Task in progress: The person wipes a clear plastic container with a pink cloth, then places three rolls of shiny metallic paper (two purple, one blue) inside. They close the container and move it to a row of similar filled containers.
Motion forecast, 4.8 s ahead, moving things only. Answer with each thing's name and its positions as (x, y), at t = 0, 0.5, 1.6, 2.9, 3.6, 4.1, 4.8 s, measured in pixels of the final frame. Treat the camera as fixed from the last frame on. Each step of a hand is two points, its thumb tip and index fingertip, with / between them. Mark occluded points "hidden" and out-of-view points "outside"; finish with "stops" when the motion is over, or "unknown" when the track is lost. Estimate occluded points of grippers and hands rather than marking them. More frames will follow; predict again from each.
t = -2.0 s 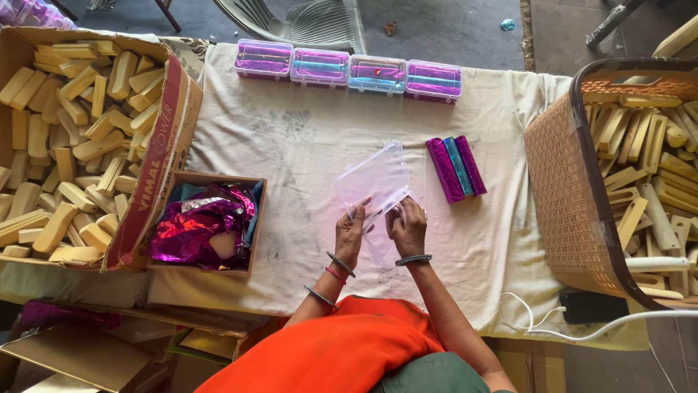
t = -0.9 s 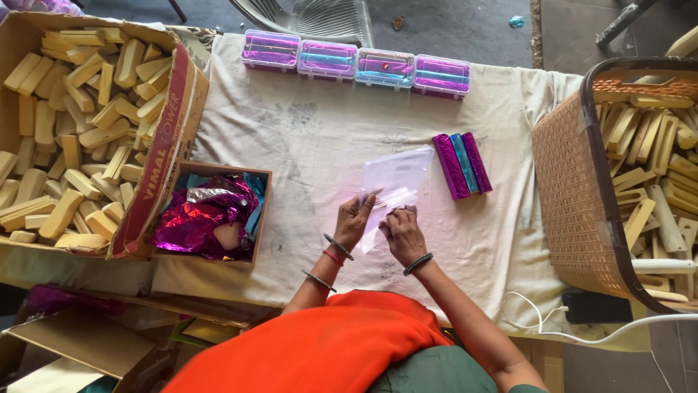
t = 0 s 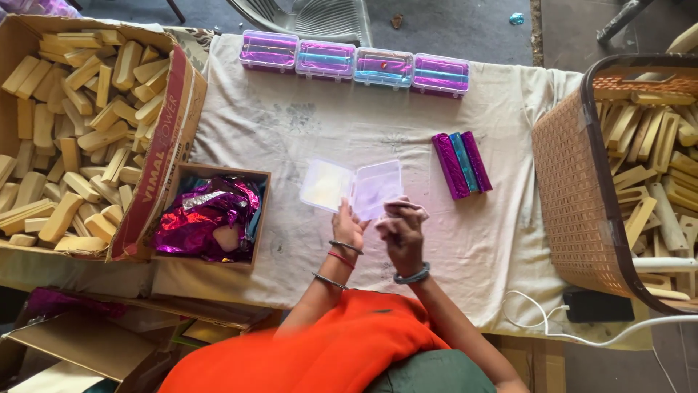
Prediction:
clear plastic hinged container: (360, 189) (355, 186) (405, 207) (360, 208) (367, 202) stops
pink cloth: (399, 216) (403, 240) (402, 221) (410, 241) (447, 210) (396, 207) (395, 205)
left hand: (344, 199)/(350, 194) (334, 196)/(336, 186) (380, 224)/(392, 210) (341, 212)/(343, 202) (356, 227)/(339, 216) (351, 224)/(345, 204) (352, 224)/(346, 204)
right hand: (387, 225)/(383, 222) (405, 235)/(401, 232) (383, 236)/(384, 225) (409, 239)/(405, 230) (443, 220)/(453, 206) (388, 218)/(391, 206) (385, 216)/(390, 208)

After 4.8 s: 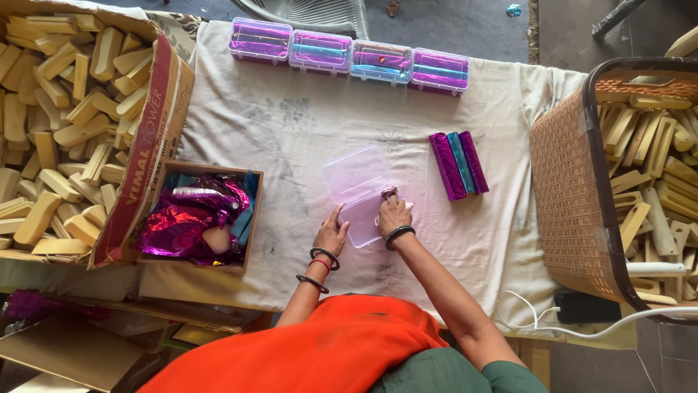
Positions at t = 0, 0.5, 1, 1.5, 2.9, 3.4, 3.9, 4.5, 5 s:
clear plastic hinged container: (365, 200) (369, 195) (389, 200) (409, 196) (384, 206) (384, 184) (386, 178) stops
pink cloth: (393, 204) (364, 217) (365, 218) (404, 205) (461, 243) (486, 242) (494, 235) (500, 238) (500, 238)
left hand: (348, 224)/(342, 203) (348, 222)/(342, 202) (361, 216)/(345, 195) (388, 216)/(370, 185) (349, 217)/(342, 204) (361, 216)/(341, 196) (350, 220)/(335, 198) (360, 217)/(347, 194) (360, 216)/(349, 192)
right hand: (382, 215)/(387, 207) (360, 235)/(357, 224) (358, 227)/(358, 214) (393, 220)/(387, 201) (452, 254)/(458, 242) (467, 255)/(481, 238) (471, 248)/(488, 229) (447, 226)/(455, 213) (446, 221)/(451, 210)

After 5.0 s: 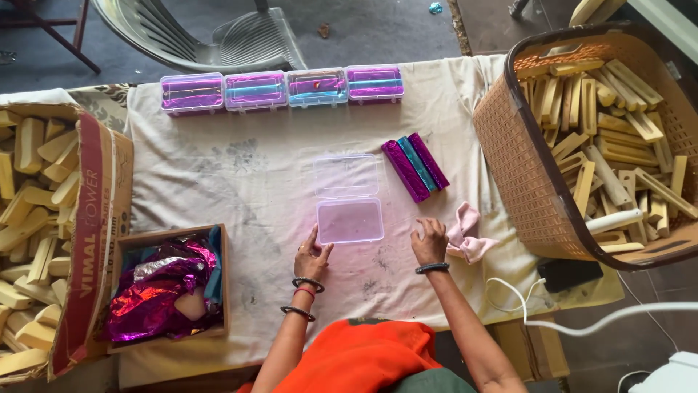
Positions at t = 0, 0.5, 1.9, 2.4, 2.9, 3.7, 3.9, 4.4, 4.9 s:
purple metallic paper roll: (405, 171) (405, 171) (401, 170) (404, 198) (363, 219) (347, 211) stops
right hand: (417, 230)/(418, 219) (411, 186)/(420, 171) (405, 185)/(411, 176) (408, 205)/(413, 197) (369, 226)/(365, 215) (359, 214)/(352, 205) (362, 223)/(355, 203) (376, 219)/(380, 204) (379, 206)/(380, 202)

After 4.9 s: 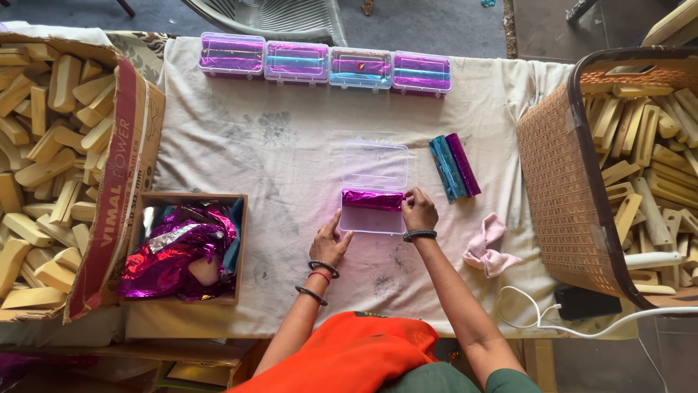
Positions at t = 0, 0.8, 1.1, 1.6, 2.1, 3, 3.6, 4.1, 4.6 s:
right hand: (404, 201)/(406, 197) (404, 205)/(404, 197) (404, 199)/(408, 197) (402, 203)/(405, 193) (390, 211)/(393, 184) (377, 211)/(373, 192) (453, 186)/(461, 175) (446, 185)/(451, 179) (443, 186)/(452, 175)

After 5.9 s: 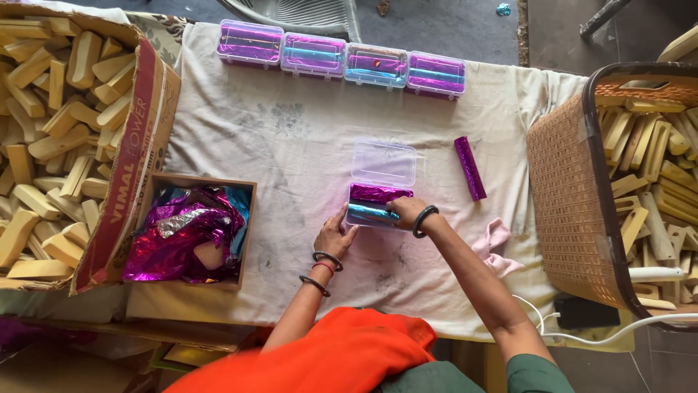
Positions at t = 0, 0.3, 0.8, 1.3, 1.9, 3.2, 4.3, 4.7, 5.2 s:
purple metallic paper roll: (470, 168) (470, 168) (470, 168) (470, 168) (470, 168) (470, 168) (449, 175) (393, 192) (376, 215)
left hand: (358, 228)/(346, 202) (359, 228)/(347, 202) (358, 228)/(346, 202) (361, 225)/(344, 202) (364, 228)/(356, 219) (358, 232)/(357, 214) (349, 226)/(345, 215) (352, 226)/(341, 212) (352, 222)/(340, 195)
right hand: (395, 226)/(390, 214) (395, 214)/(391, 211) (395, 213)/(385, 201) (375, 231)/(380, 227) (379, 232)/(390, 220) (446, 193)/(447, 191) (451, 184)/(449, 182) (399, 206)/(397, 192) (388, 224)/(385, 208)

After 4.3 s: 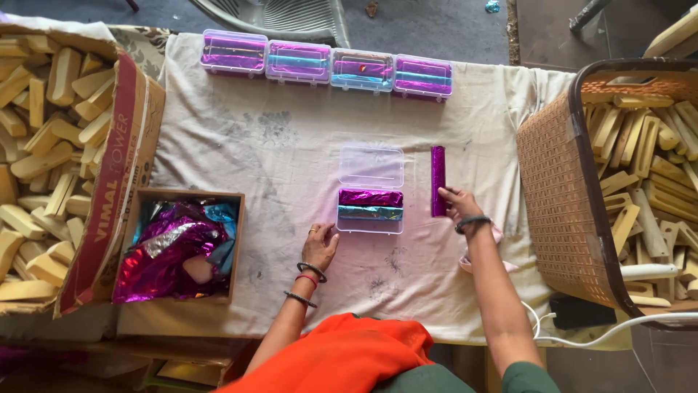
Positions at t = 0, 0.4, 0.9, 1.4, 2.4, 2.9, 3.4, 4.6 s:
purple metallic paper roll: (438, 181) (379, 202) (363, 226) stops
left hand: (338, 236)/(334, 224) (341, 236)/(330, 221) (340, 232)/(327, 205) (341, 232)/(338, 214) (338, 230)/(341, 219) (338, 232)/(340, 229) (339, 229)/(344, 221) (342, 234)/(338, 227)
right hand: (440, 191)/(438, 188) (387, 215)/(385, 201) (376, 233)/(373, 217) (378, 234)/(372, 218) (375, 234)/(373, 218) (370, 234)/(372, 219) stops

